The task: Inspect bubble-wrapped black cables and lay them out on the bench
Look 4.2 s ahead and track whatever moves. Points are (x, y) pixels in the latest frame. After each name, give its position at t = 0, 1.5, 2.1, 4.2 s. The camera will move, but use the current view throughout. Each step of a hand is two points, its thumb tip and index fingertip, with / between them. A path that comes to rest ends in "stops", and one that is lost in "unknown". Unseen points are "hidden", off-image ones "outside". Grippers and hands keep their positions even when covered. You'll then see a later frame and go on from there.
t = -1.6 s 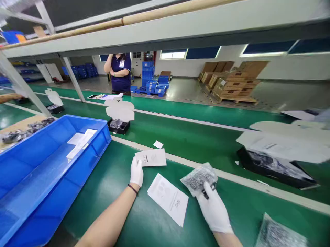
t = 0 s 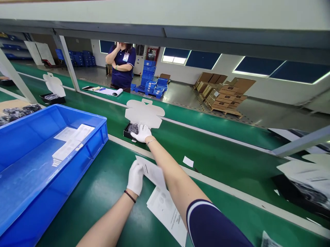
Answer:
bubble-wrapped black cable: (135, 129) outside stops
bubble-wrapped black cable: (269, 241) (269, 241) (269, 241) (206, 186)
white instruction leaflet: (152, 172) outside stops
white instruction leaflet: (166, 214) (160, 199) (165, 202) (151, 154)
white instruction leaflet: hidden hidden (161, 214) (173, 216)
left hand: (143, 165)/(143, 163) (146, 166)/(146, 160) (162, 192)/(167, 180) (150, 166)/(148, 164)
right hand: (131, 132)/(141, 125) (172, 220)/(175, 198) (186, 203)/(183, 204) (203, 198)/(200, 198)

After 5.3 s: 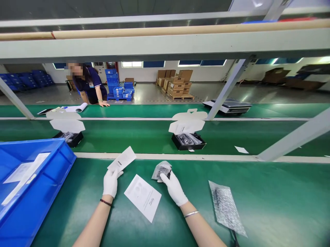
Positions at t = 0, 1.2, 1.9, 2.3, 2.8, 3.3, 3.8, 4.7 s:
bubble-wrapped black cable: (162, 171) (166, 171) (115, 135) (113, 136) (117, 137) (130, 136) stops
white instruction leaflet: (122, 161) (122, 169) (135, 173) (139, 177) (131, 158) (126, 124) (135, 124) (135, 124)
white instruction leaflet: (143, 197) (143, 197) (143, 197) (143, 197) (143, 197) (143, 197) (143, 197) (147, 202)
left hand: (119, 168)/(118, 165) (115, 172)/(114, 173) (118, 175)/(118, 174) (118, 175)/(118, 175) (115, 169)/(115, 169) (116, 167)/(115, 161) (118, 168)/(117, 161) (139, 194)/(140, 178)
right hand: (160, 173)/(159, 169) (162, 173)/(162, 167) (107, 135)/(109, 131) (102, 136)/(107, 134) (109, 136)/(111, 134) (125, 123)/(123, 121) (132, 147)/(133, 141) (147, 199)/(151, 201)

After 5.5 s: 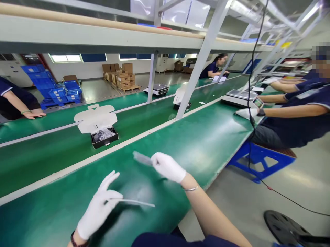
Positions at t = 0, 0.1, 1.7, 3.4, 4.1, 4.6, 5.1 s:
bubble-wrapped black cable: (143, 159) (133, 192) (127, 151) (125, 154) (73, 152) (52, 156) (60, 153)
white instruction leaflet: (133, 202) (143, 204) (101, 179) (105, 178) (131, 194) stops
left hand: (118, 196)/(120, 198) (130, 204)/(134, 206) (88, 188)/(88, 192) (86, 188)/(84, 178) (108, 203)/(116, 193) (111, 205)/(120, 193) (111, 206)/(117, 195)
right hand: (156, 164)/(153, 166) (140, 182)/(139, 186) (123, 151)/(122, 150) (120, 156)/(121, 154) (64, 149)/(65, 143) (41, 158)/(54, 149) (53, 155)/(62, 145)

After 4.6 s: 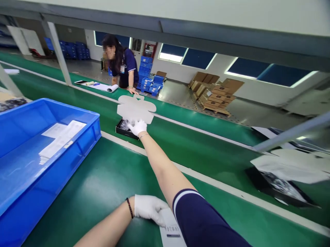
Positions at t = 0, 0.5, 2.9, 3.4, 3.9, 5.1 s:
bubble-wrapped black cable: (129, 126) (133, 127) hidden (189, 144) stops
white instruction leaflet: (172, 230) (171, 233) (184, 131) stops
stack of white leaflets: (53, 148) (53, 148) (64, 146) (54, 143) (7, 158) (119, 191)
left hand: (165, 238)/(170, 228) (166, 240)/(165, 224) (57, 134)/(60, 148) (55, 143)/(51, 141) outside/(22, 151) (108, 203)/(110, 186)
right hand: (128, 124)/(135, 123) (134, 127)/(141, 124) unknown

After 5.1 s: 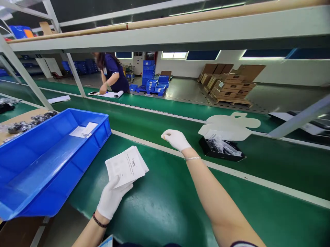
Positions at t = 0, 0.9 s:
stack of white leaflets: (126, 167) (158, 174)
right hand: (164, 136)/(162, 138) (164, 186)/(165, 158)

